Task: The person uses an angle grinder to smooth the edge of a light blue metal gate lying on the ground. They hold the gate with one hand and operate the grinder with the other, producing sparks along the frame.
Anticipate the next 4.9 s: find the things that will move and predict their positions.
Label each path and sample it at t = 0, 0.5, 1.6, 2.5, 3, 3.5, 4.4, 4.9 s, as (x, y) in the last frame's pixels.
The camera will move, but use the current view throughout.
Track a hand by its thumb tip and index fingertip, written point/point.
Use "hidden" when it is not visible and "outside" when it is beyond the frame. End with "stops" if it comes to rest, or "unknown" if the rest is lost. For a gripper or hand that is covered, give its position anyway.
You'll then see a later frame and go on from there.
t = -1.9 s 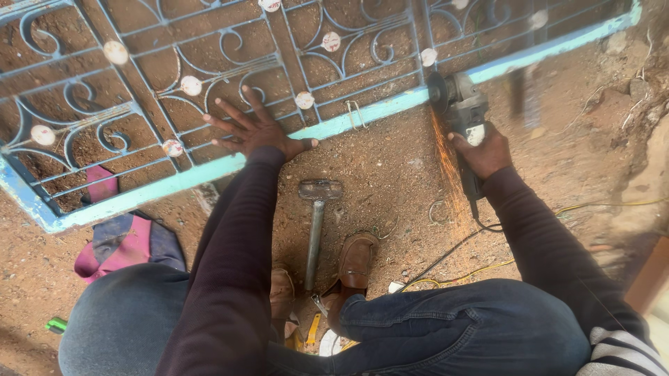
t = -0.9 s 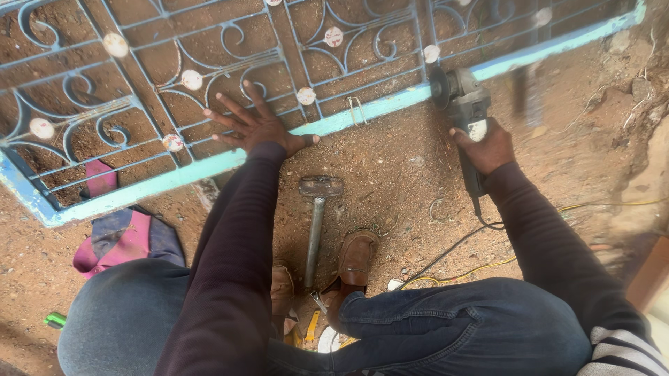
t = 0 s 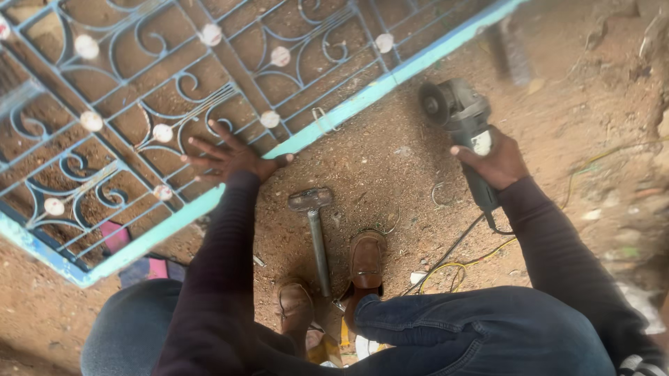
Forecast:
angle grinder: (468, 131) (476, 129) (451, 117) (470, 177) (481, 167) (492, 166) (494, 165) (511, 158)
left hand: (291, 157)/(208, 123) (286, 152)/(209, 119) (286, 160)/(204, 123) (301, 118)/(271, 68) (302, 110)/(271, 62) (300, 117)/(267, 63) (299, 127)/(263, 64) (302, 125)/(275, 90)
right hand: (454, 152)/(469, 136) (445, 154)/(460, 136) (431, 142)/(447, 120) (447, 190)/(453, 179) (462, 177)/(453, 171) (473, 178)/(467, 175) (469, 175)/(487, 181) (302, 244)/(320, 228)

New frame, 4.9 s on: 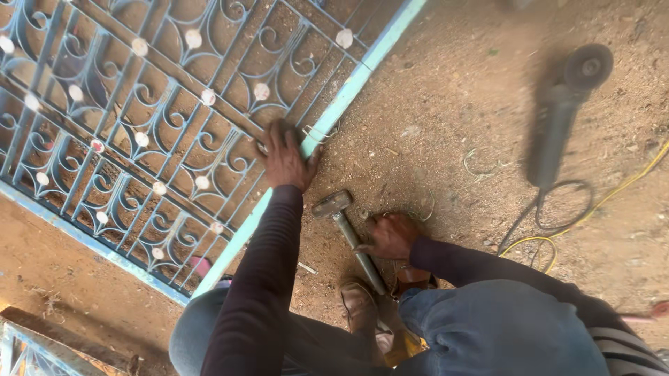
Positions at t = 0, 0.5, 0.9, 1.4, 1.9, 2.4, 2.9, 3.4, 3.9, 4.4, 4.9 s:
angle grinder: (559, 115) (559, 115) (559, 115) (559, 115) (559, 115) (559, 115) (559, 115) (559, 115) (555, 108) (532, 125) (539, 114)
metal-handled hammer: (352, 238) (349, 237) (368, 209) (369, 158) (369, 144) (365, 119) (364, 116) (362, 115) (366, 149) stops
light blue ornate metal gate: (183, 84) (183, 84) (181, 74) (170, 46) (176, 22) (178, 28) (179, 39) (179, 40) (178, 53) stops
left hand: (321, 145)/(289, 124) (296, 181)/(276, 172) (290, 182)/(275, 164) (276, 182)/(267, 158) (266, 182)/(258, 160) (274, 184)/(264, 159) (277, 185)/(268, 161) (276, 184)/(265, 173) (328, 154)/(270, 107) (292, 167)/(265, 125) (300, 171)/(266, 126)
right hand: (360, 250)/(378, 229) (346, 250)/(359, 250) (366, 222)/(373, 226) (363, 166)/(365, 167) (358, 153)/(357, 142) (366, 139)/(373, 121) (375, 141)/(380, 125) (376, 141)/(380, 123) (521, 128)/(571, 111) (507, 123)/(536, 127) (513, 119)/(535, 115)

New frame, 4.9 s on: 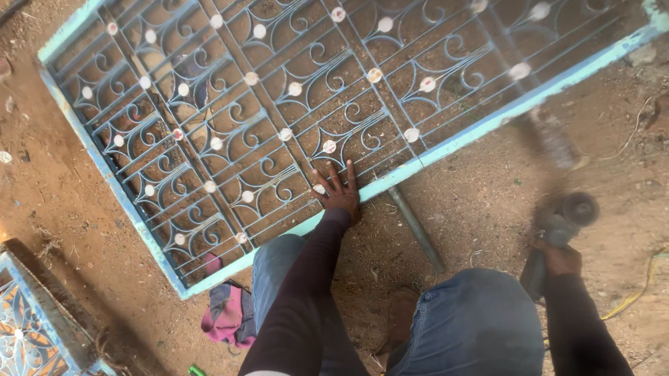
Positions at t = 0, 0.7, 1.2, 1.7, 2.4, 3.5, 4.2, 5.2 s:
angle grinder: (554, 238) (521, 227) (522, 221) (511, 219) (500, 185) stops
left hand: (355, 207)/(348, 164) (493, 302)/(488, 250) (491, 291)/(490, 270) (498, 298)/(500, 275) (367, 169)/(348, 161) (368, 172)/(348, 174) stops
right hand: (531, 237)/(546, 242) (489, 236)/(497, 229) (563, 231)/(510, 213) (488, 233)/(495, 226) (489, 204)/(512, 180) (488, 205)/(510, 183) stops

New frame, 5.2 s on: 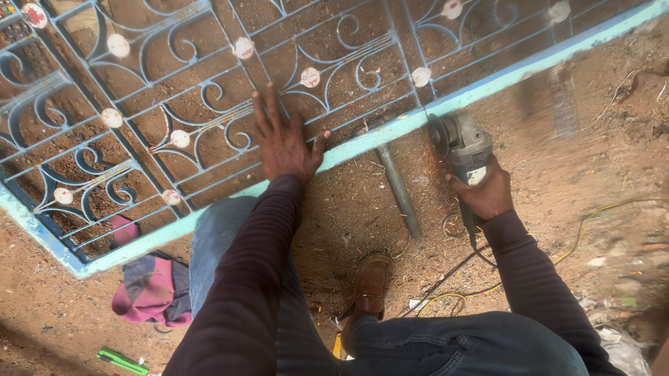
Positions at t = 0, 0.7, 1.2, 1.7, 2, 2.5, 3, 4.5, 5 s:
angle grinder: (467, 165) (468, 165) (469, 165) (469, 165) (468, 164) (469, 163) (482, 173) (469, 169) (470, 166)
left hand: (327, 127)/(296, 124) (327, 125)/(297, 126) (326, 126)/(296, 125) (326, 125)/(297, 125) (326, 124)/(298, 125) (327, 125)/(298, 126) (332, 127)/(299, 115) (485, 237)/(456, 215) (485, 234)/(459, 212)
right hand: (448, 177)/(471, 158) (448, 178)/(470, 159) (450, 179)/(472, 159) (451, 178)/(472, 158) (450, 177)/(471, 159) (448, 172)/(471, 150) (461, 187)/(487, 166) (451, 183)/(475, 163) (452, 180)/(475, 161)

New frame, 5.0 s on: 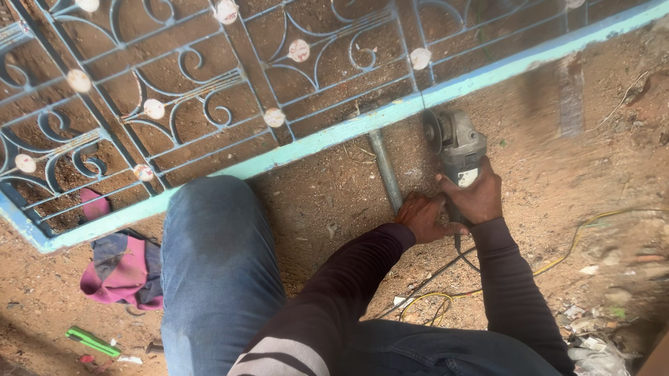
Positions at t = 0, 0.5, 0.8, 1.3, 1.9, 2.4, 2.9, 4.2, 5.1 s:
left hand: (467, 236)/(443, 211) (466, 231)/(446, 204) (466, 229)/(446, 202) (467, 229)/(449, 199) (470, 229)/(450, 204) (469, 227)/(450, 201) (468, 228)/(449, 204) (473, 226)/(456, 202) (475, 226)/(458, 203)

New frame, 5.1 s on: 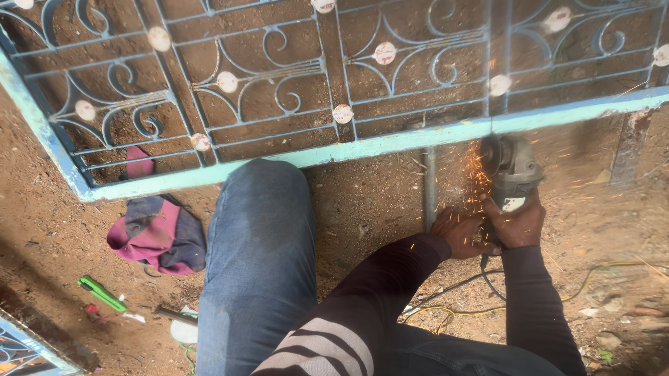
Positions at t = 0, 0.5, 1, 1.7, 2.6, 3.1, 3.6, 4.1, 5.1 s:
angle grinder: (508, 190) (509, 190) (509, 188) (508, 190) (508, 188) (506, 190) (508, 187) (506, 190) (498, 204)
left hand: (497, 255)/(482, 229) (500, 254)/(483, 226) (498, 254)/(480, 230) (498, 256)/(485, 231) (498, 252)/(483, 227) (498, 254)/(485, 227) (500, 251)/(488, 221) (499, 255)/(484, 231) (476, 272)/(460, 239)
right hand: (483, 195)/(511, 179) (484, 195)/(512, 180) (484, 195)/(512, 180) (482, 196)/(511, 183) (481, 193)/(510, 179) (482, 197)/(505, 185) (481, 195)/(509, 180) (481, 197)/(506, 180) (486, 209)/(499, 201)

